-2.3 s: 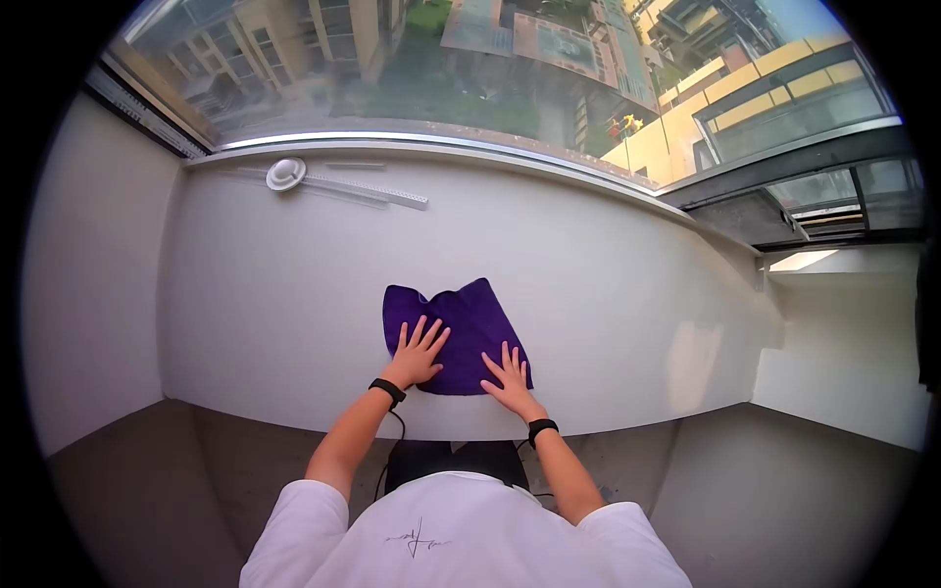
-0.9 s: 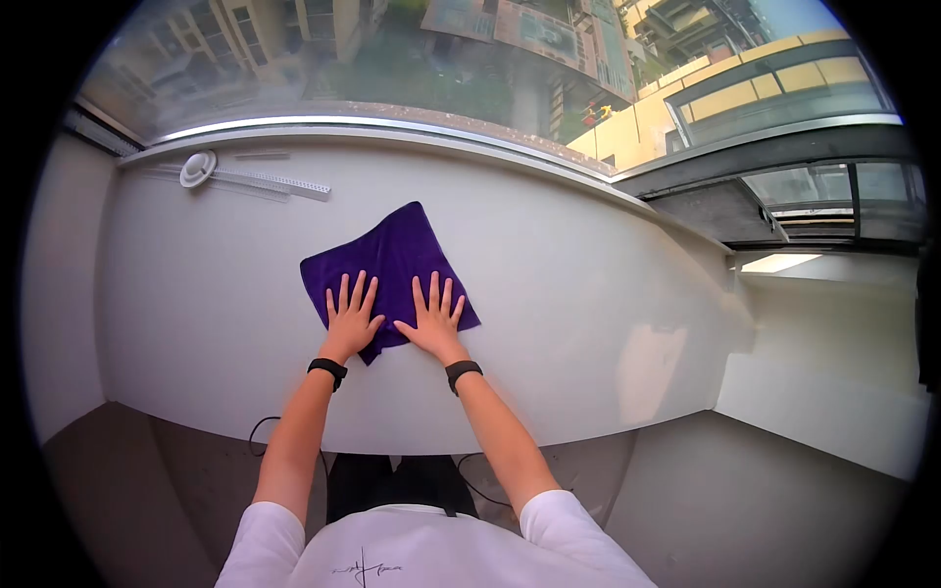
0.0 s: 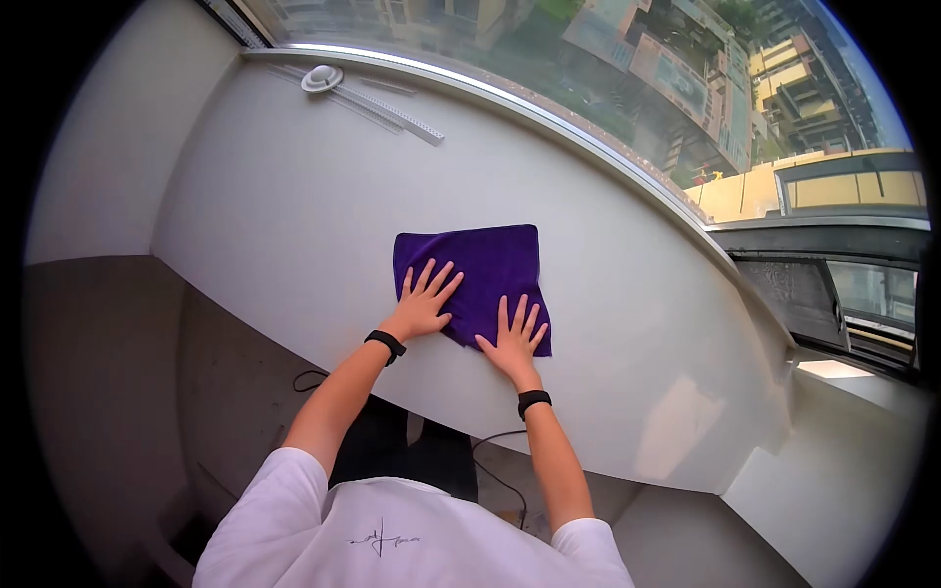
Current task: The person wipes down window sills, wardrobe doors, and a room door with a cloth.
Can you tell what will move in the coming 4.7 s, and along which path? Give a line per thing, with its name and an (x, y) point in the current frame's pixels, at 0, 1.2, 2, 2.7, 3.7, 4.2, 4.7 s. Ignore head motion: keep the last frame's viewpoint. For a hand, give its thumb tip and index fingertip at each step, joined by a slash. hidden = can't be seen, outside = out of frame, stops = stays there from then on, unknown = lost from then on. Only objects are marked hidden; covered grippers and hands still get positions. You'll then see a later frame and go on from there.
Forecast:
purple cloth: (475, 284) (280, 226) (298, 274) (247, 131) (204, 180) (204, 269) (204, 420)
left hand: (448, 318)/(461, 275) (258, 243)/(264, 208) (281, 295)/(278, 259) (245, 142)/(245, 117) (203, 199)/(196, 179) (215, 294)/(212, 285) (189, 425)/(198, 426)
right hand: (477, 339)/(504, 297) (294, 275)/(294, 241) (320, 307)/(322, 270) (247, 161)/(254, 134) (209, 217)/(210, 188) (222, 311)/(218, 293) (219, 425)/(219, 423)

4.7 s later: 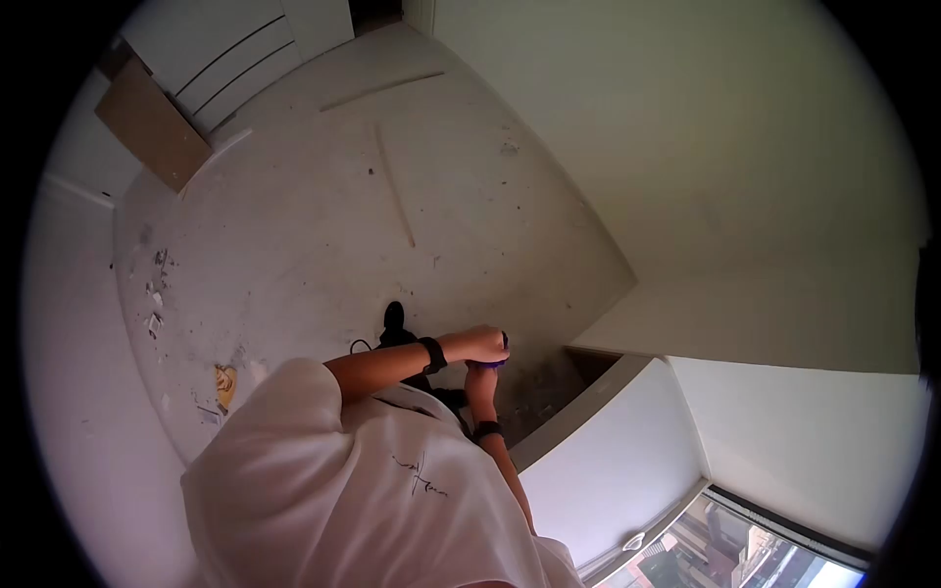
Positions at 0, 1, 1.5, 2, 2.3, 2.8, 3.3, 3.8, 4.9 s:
purple cloth: (491, 357) (320, 60) (245, 27) outside outside outside outside outside outside
left hand: (502, 356)/(492, 355) (318, 98)/(323, 93) (254, 33)/(251, 29) outside outside unknown
right hand: (473, 359)/(473, 351) (308, 68)/(300, 55) (261, 20)/(248, 15) outside outside outside outside outside unknown

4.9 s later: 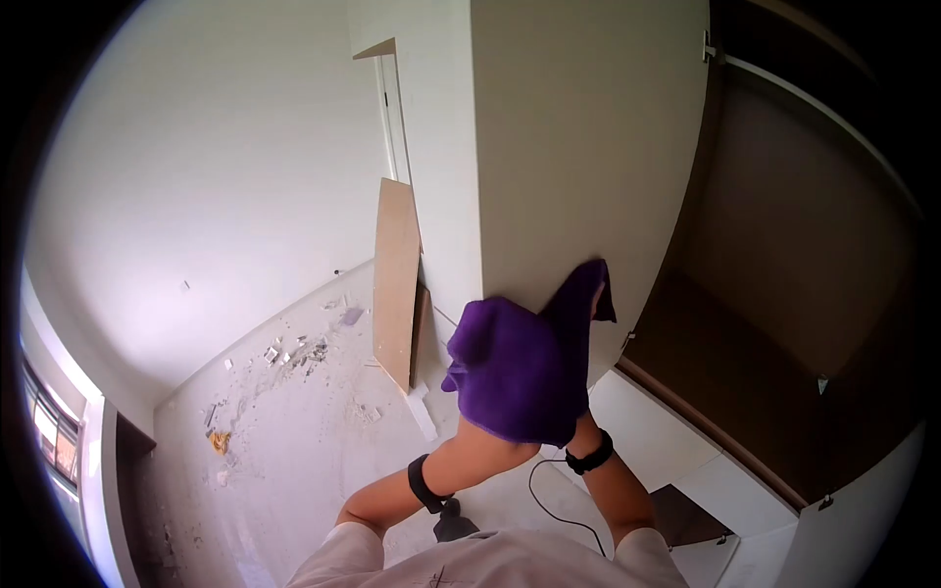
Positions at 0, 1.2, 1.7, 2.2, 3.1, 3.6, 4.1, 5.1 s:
purple cloth: (529, 360) (633, 301) (594, 150) (660, 62) (509, 284) (529, 309) (517, 383) (496, 399)
left hand: (534, 423)/(553, 388) (641, 334)/(649, 308) (566, 242)/(608, 172) (623, 22)/(630, 12) (467, 336)/(462, 295) (480, 338)/(456, 291) (486, 396)/(468, 358) (517, 425)/(495, 390)
right hand: (538, 299)/(582, 256) (607, 301)/(632, 267) (598, 122)/(621, 68) (627, 50)/(647, 44) (506, 265)/(547, 189) (531, 323)/(567, 273) (520, 365)/(557, 323) (518, 407)/(547, 368)

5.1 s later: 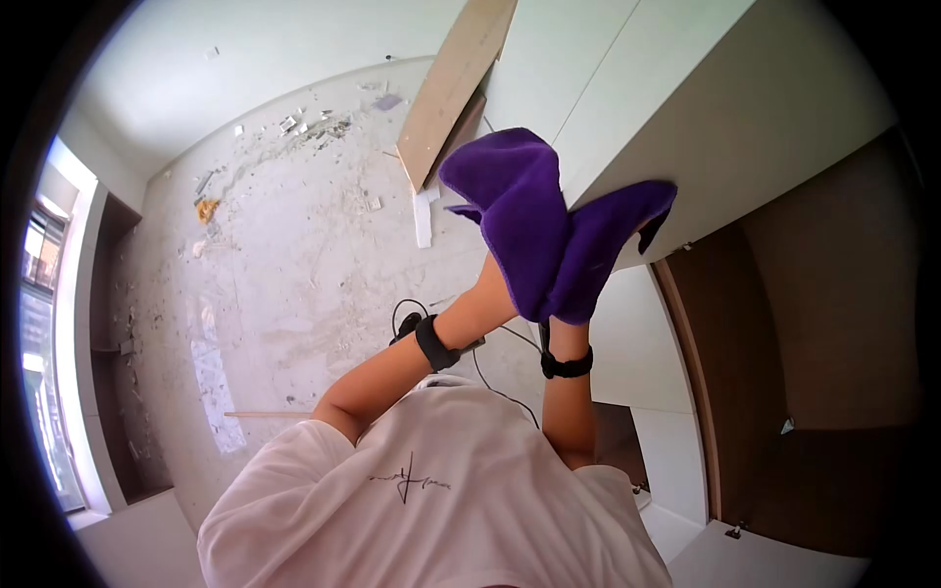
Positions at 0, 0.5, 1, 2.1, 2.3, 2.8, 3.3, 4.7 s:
purple cloth: (551, 232) (609, 207) (632, 206) (606, 232) (602, 239) (631, 212) (673, 204) (646, 237)
left hand: (564, 275)/(560, 221) (619, 298)/(629, 247) (634, 290)/(640, 218) (601, 258)/(571, 186) (603, 284)/(587, 223) (647, 278)/(635, 225) (671, 220)/(673, 177) (607, 217)/(563, 193)
right hand: (570, 254)/(620, 229) (603, 231)/(652, 208) (651, 219)/(682, 196) (627, 208)/(660, 183) (632, 216)/(662, 193) (688, 201)/(684, 174) (726, 204)/(749, 186) (651, 220)/(703, 163)

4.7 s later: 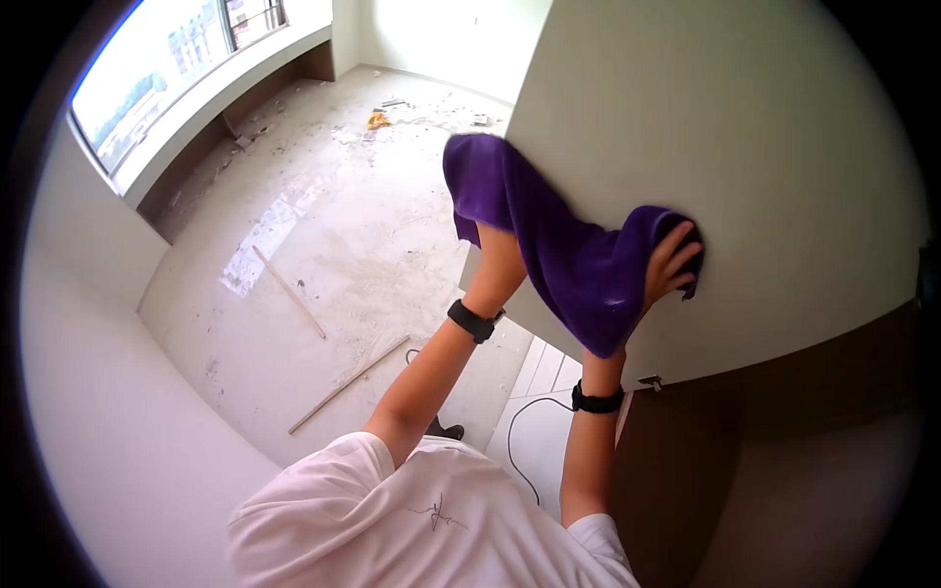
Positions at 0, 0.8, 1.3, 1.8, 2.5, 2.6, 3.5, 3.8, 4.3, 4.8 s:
purple cloth: (573, 250) (510, 319) (640, 348) (644, 291) (813, 178) (860, 151) (794, 10) hidden (719, 139) (594, 192)
left hand: (550, 214)/(520, 167) (515, 317)/(525, 303) (591, 356)/(602, 346) (650, 269)/(658, 210) (745, 28)/(702, 29) unknown
right hand: (586, 238)/(661, 212) (523, 341)/(517, 310) (654, 356)/(671, 340) (674, 338)/(700, 307) (880, 256)/(895, 229) unknown

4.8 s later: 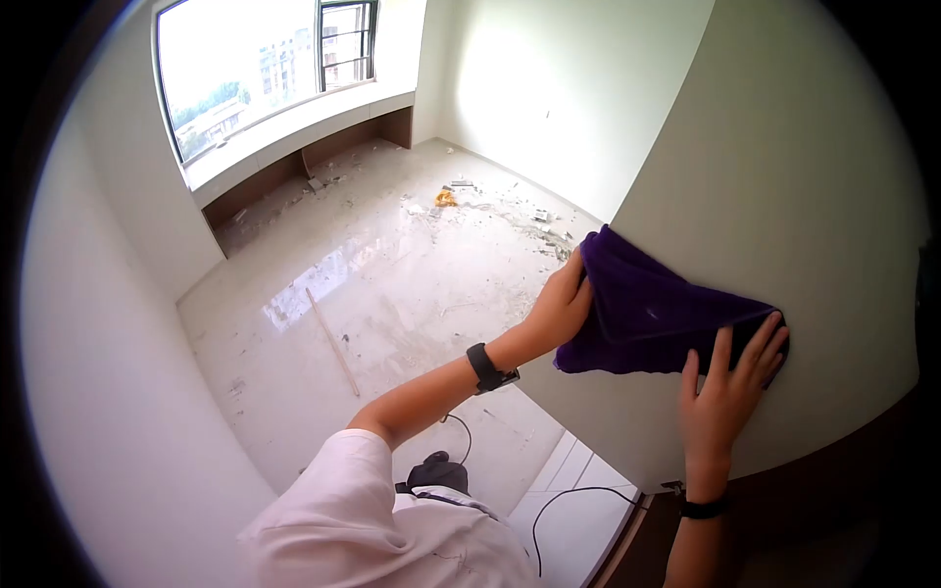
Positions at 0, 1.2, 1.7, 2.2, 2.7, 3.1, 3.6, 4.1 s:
purple cloth: (662, 313) (642, 331) (637, 307) (603, 370) (513, 501) outside outside hidden
white wardrobe door: (772, 243) (772, 243) (772, 243) (745, 306) (741, 494) outside hidden hidden
left hand: (595, 270)/(594, 234) (603, 302)/(611, 293) (608, 285)/(615, 290) (563, 319)/(560, 348) (502, 473)/(508, 489) outside outside unknown
right hand: (703, 348)/(728, 319) (686, 356)/(734, 358) (625, 317)/(682, 322) (636, 387)/(654, 380) (518, 505)/(543, 499) outside unknown

